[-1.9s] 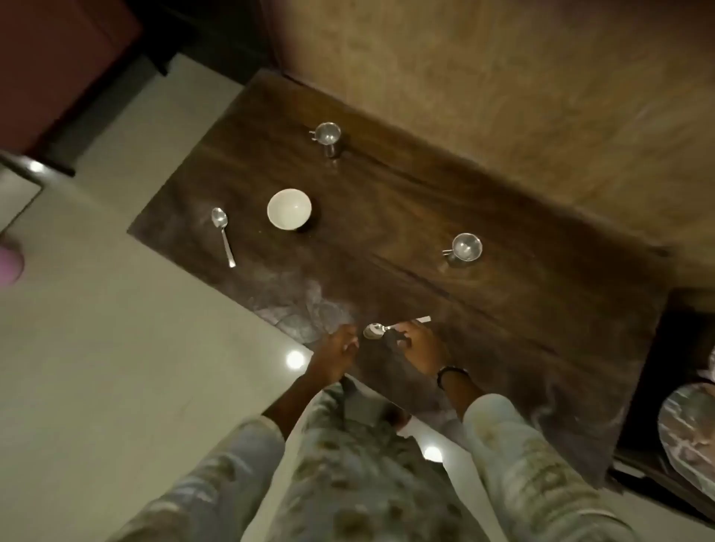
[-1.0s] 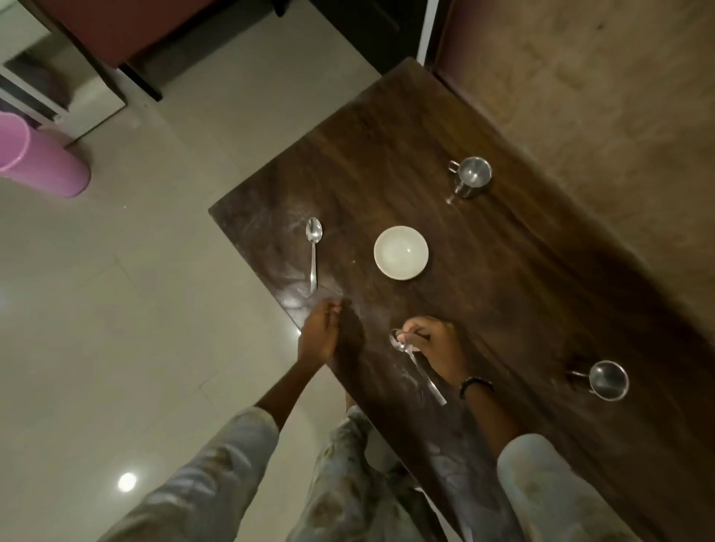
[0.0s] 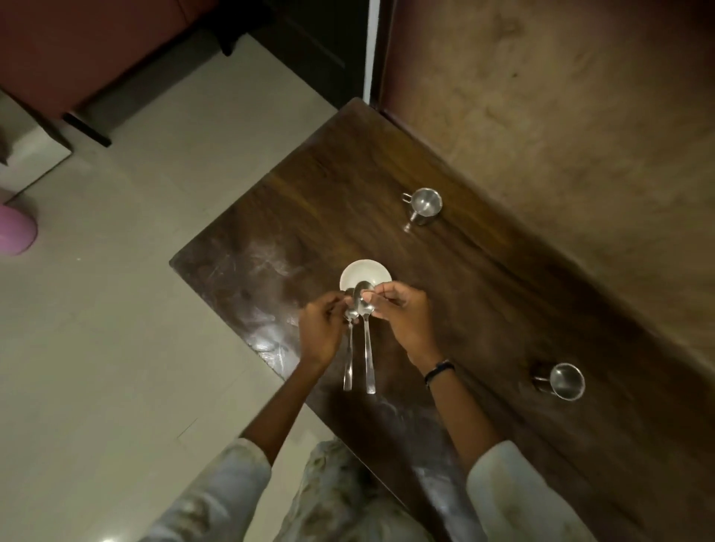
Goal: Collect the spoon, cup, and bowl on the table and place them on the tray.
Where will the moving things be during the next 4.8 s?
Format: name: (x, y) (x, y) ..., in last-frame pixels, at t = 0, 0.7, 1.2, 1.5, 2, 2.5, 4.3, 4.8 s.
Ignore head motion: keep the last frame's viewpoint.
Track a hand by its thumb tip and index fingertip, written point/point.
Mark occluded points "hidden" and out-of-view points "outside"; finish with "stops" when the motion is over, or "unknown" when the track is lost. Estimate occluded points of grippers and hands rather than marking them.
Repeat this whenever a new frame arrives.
steel spoon: (368, 335) outside outside outside outside outside outside outside
steel spoon: (350, 338) outside outside outside outside outside stops
steel cup with handle: (565, 381) (565, 381) (565, 381) (565, 381) (565, 381) (565, 381) (568, 383) (534, 301)
left hand: (344, 299)/(351, 295) outside outside outside outside outside (521, 396)/(532, 391) (423, 238)/(422, 227)
right hand: (365, 297)/(369, 296) outside outside outside outside outside (535, 383)/(525, 383) (516, 319)/(509, 318)

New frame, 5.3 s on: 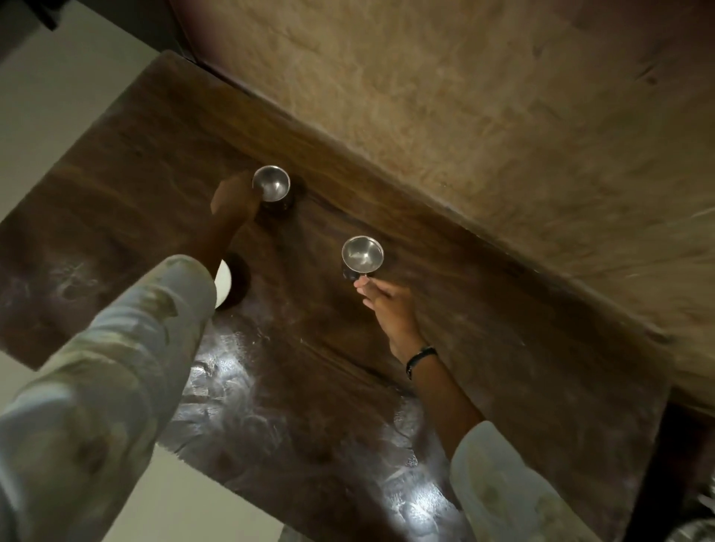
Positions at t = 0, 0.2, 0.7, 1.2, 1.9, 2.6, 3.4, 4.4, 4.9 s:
steel cup with handle: (362, 256) (379, 273) (480, 364) outside outside outside outside stops
steel cup with handle: (271, 184) (290, 222) (437, 382) outside outside outside hidden hidden outside
white bowl: (220, 283) (220, 283) (220, 283) (220, 283) (220, 283) (220, 283) (220, 283) (276, 330) (573, 512)
left hand: (263, 196)/(258, 195) (289, 235)/(283, 241) (432, 386)/(424, 383) outside outside outside (400, 452)/(403, 450) (256, 353)/(253, 348) outside/(548, 521)
right hand: (364, 281)/(354, 281) (376, 297)/(368, 299) (477, 403)/(470, 397) outside outside outside (472, 449)/(490, 469) (305, 336)/(320, 320) (613, 536)/(608, 504)

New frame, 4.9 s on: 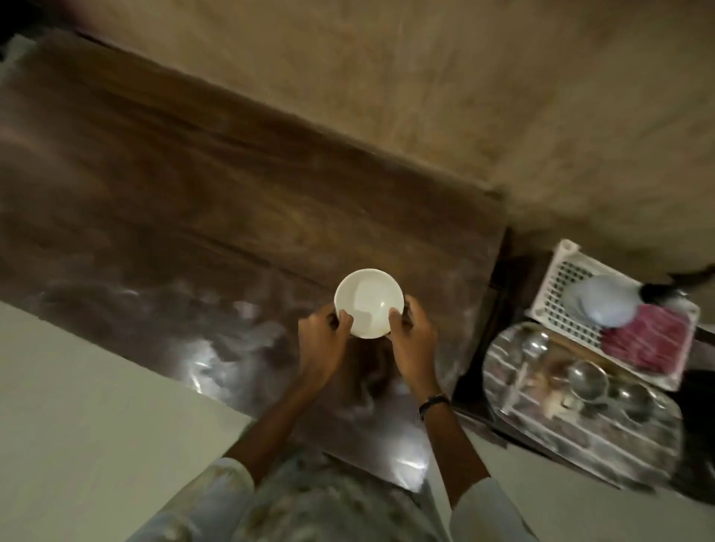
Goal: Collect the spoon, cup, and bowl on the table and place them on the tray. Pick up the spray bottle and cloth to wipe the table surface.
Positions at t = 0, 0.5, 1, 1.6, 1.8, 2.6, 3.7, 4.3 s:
white bowl: (369, 303) (603, 458) (593, 435) (597, 439) stops
white spray bottle with black nozzle: (612, 301) (612, 301) (612, 301) (605, 302) (603, 300) (408, 415) (319, 517) (303, 510)
red checked cloth: (647, 339) (647, 339) (647, 339) (638, 333) (638, 333) (573, 384) (417, 411) (376, 453)
left hand: (346, 308)/(347, 312) (585, 449)/(571, 461) (577, 423)/(558, 431) (658, 324)/(651, 263) (642, 308)/(656, 284) (464, 419)/(476, 383) (367, 511)/(370, 480) (348, 489)/(344, 481)
right hand: (394, 309)/(400, 294) (630, 474)/(633, 458) (623, 447)/(614, 437) (644, 327)/(652, 301) (637, 334)/(653, 301) (577, 394)/(582, 363) (417, 436)/(425, 404) (356, 485)/(364, 439)

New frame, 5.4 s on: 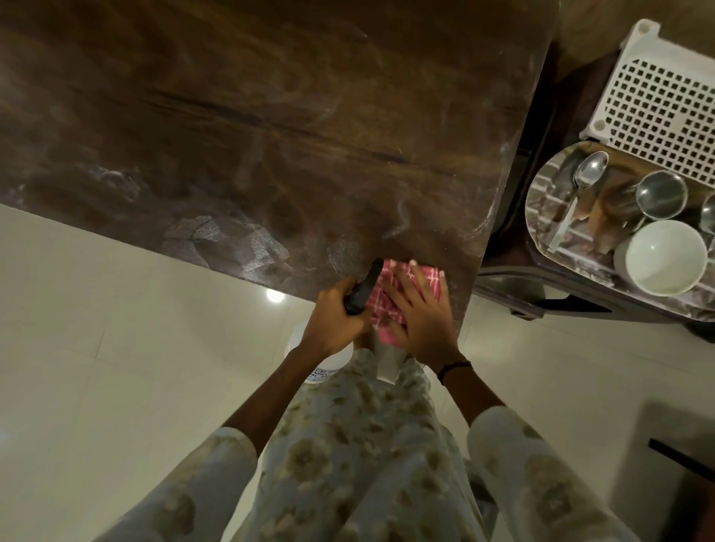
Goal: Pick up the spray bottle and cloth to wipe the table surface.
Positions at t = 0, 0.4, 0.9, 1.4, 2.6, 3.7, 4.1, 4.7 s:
white spray bottle with black nozzle: (332, 339) (381, 307) (381, 280) (353, 249) (419, 178) (387, 129) (390, 103) (368, 86)
red checked cloth: (402, 297) (452, 289) (460, 251) (420, 254) (449, 211) (458, 128) (500, 35) (514, 16)
left hand: (376, 307)/(369, 303) (434, 287)/(437, 271) (422, 252)/(423, 246) (393, 212)/(386, 213) (473, 160)/(475, 150) (432, 93)/(429, 92) (436, 67)/(434, 66) (415, 47)/(415, 47)
right hand: (382, 314)/(388, 278) (424, 307)/(446, 279) (436, 267)/(461, 235) (401, 277)/(411, 242) (425, 220)/(437, 193) (434, 147)/(454, 113) (470, 45)/(504, 22) (486, 29)/(522, 1)

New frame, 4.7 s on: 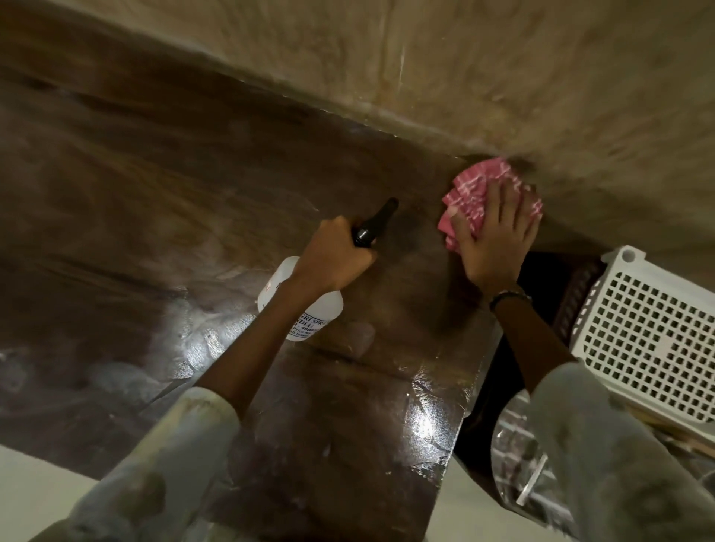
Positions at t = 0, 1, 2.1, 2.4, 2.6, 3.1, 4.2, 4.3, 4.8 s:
white spray bottle with black nozzle: (313, 287) (250, 287) (233, 349) (246, 376) (240, 387) (219, 412) (213, 421) (210, 430) (199, 538)
red checked cloth: (487, 203) (431, 224) (364, 225) (437, 259) (439, 270) (321, 314) (350, 277) (310, 288) (391, 391)
left hand: (370, 248)/(371, 242) (305, 248)/(308, 242) (294, 319)/(299, 310) (312, 357)/(310, 347) (304, 366)/(307, 355) (285, 383)/(285, 374) (278, 391)/(279, 385) (275, 400)/(275, 397) (266, 511)/(270, 505)
right hand: (456, 214)/(496, 185) (405, 245)/(423, 202) (343, 250)/(353, 204) (409, 275)/(441, 238) (409, 285)/(441, 250) (302, 344)/(312, 296) (317, 296)/(345, 258) (281, 310)/(303, 270) (361, 408)/(393, 367)

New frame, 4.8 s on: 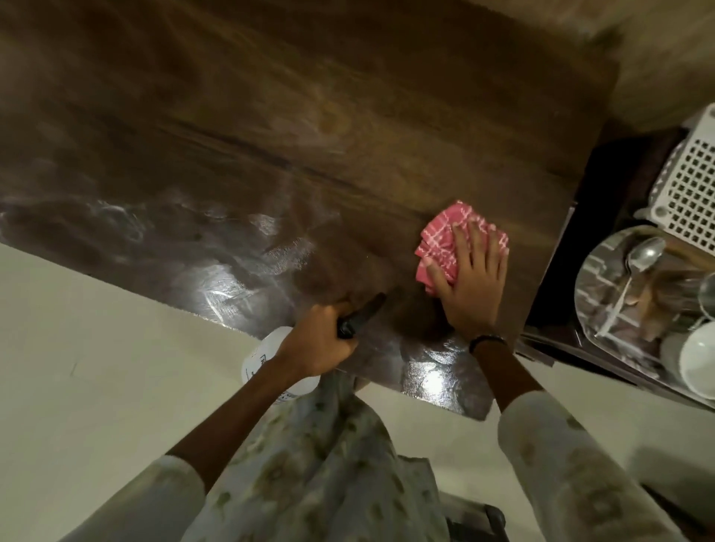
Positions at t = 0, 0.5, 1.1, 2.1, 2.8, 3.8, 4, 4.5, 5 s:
white spray bottle with black nozzle: (295, 353) (281, 372) (253, 403) (162, 393) (108, 340) (171, 250) (161, 241) (150, 215) (201, 168)
red checked cloth: (459, 246) (407, 244) (382, 281) (302, 272) (235, 264) (333, 193) (284, 164) (312, 136) (349, 145)
left hand: (351, 338)/(357, 330) (329, 345)/(336, 336) (299, 370)/(303, 359) (213, 356)/(209, 351) (170, 304)/(173, 298) (232, 231)/(219, 229) (217, 212)/(222, 209) (203, 186)/(219, 182) (257, 136)/(267, 140)
right hand: (431, 262)/(459, 227) (377, 260)/(400, 224) (354, 300)/(376, 261) (271, 296)/(297, 255) (208, 292)/(227, 250) (300, 201)/(341, 175) (253, 183)/(283, 151) (279, 146)/(314, 117) (323, 158)/(349, 128)

